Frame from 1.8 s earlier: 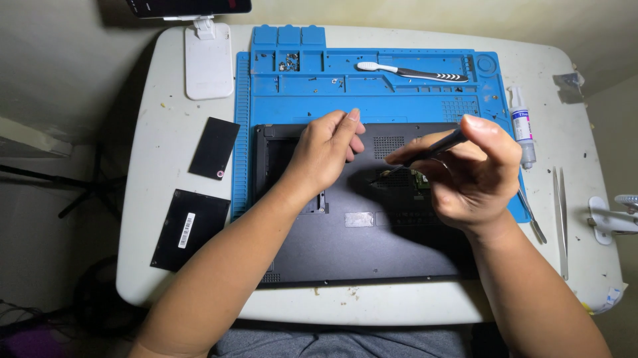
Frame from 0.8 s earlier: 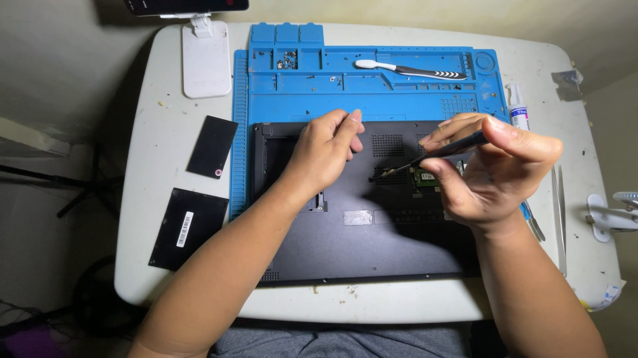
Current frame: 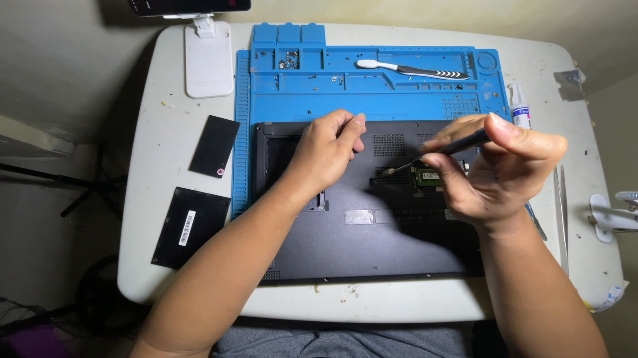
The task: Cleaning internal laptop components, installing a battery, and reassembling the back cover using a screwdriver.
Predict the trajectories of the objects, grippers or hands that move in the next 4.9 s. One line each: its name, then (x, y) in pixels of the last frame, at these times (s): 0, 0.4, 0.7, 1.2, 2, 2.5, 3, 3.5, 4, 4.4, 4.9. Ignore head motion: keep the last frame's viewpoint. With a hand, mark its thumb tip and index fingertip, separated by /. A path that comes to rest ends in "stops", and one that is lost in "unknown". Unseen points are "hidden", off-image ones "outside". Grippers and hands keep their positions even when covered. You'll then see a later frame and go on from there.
black precision screwdriver with blue cap: (439, 152) (437, 149) (438, 150) (436, 149) (439, 147) (439, 142) (444, 144) (474, 123) (499, 113) (500, 114) (495, 114)
left hand: (362, 119)/(363, 138) (363, 120)/(361, 141) (363, 121)/(360, 141) (362, 124)/(360, 141) (379, 172)/(397, 170) (384, 165)/(384, 168) (368, 129)/(366, 152) (367, 129)/(368, 146) (368, 131)/(369, 151) stops
right hand: (428, 154)/(496, 130) (429, 155)/(494, 118) (428, 156)/(495, 121) (425, 154)/(490, 121) (423, 150)/(489, 121) (428, 147)/(490, 114) (427, 146)/(494, 119) (446, 121)/(543, 87) (506, 103)/(615, 98) (503, 101)/(604, 96) (504, 101)/(594, 101)

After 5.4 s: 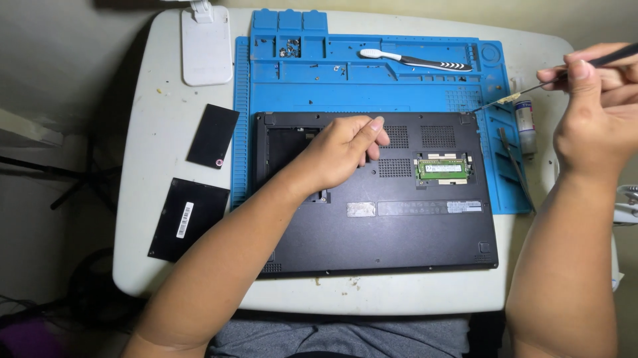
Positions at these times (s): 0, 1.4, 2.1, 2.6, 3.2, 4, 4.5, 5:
black precision screwdriver with blue cap: (560, 78) (567, 73) (558, 75) (559, 78) (560, 80) (561, 72) (558, 80) (522, 83)
right hand: (586, 54)/(579, 62) (553, 61)/(612, 30) (564, 64)/(569, 66) (565, 63)/(585, 68) (564, 64)/(596, 63) (562, 66)/(573, 71) (568, 62)/(592, 62) (518, 73)/(614, 44)

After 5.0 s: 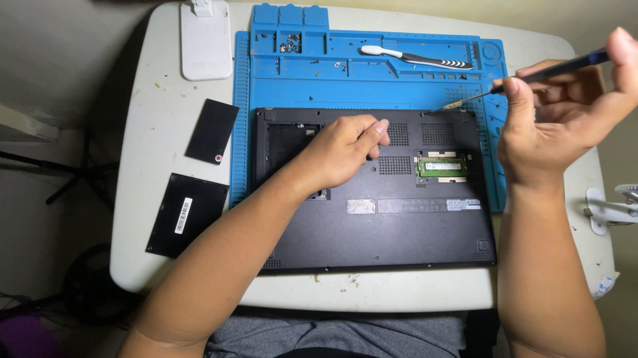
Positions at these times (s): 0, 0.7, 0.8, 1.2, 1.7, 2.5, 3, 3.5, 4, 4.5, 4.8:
black precision screwdriver with blue cap: (524, 80) (527, 84) (519, 88) (508, 94) (498, 100) (517, 84) (505, 81) (502, 84) (504, 91) stops
left hand: (383, 124)/(386, 148) (392, 147)/(385, 136) (392, 149)/(386, 134) (387, 144)/(383, 144) stops
right hand: (521, 69)/(617, 41) (524, 73)/(631, 55) (519, 75)/(625, 56) (506, 82)/(614, 53) (497, 93)/(604, 62) (510, 75)/(602, 48) (504, 80)/(582, 42) (499, 81)/(579, 48) (498, 84)/(576, 59) stops

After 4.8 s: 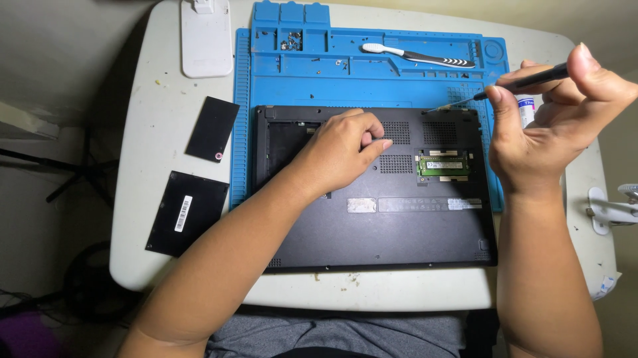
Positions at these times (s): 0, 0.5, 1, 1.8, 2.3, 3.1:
black precision screwdriver with blue cap: (504, 87) (503, 82) (502, 81) (490, 62) (494, 107) (530, 118)
left hand: (389, 143)/(380, 141) (388, 143)/(380, 142) (388, 143)/(381, 142) (387, 141)/(379, 143) (409, 139)/(404, 124) (374, 95)/(378, 118)
right hand: (499, 81)/(577, 54) (502, 81)/(577, 48) (495, 75)/(576, 39) (484, 61)/(560, 9) (477, 103)/(597, 75) (512, 112)/outside

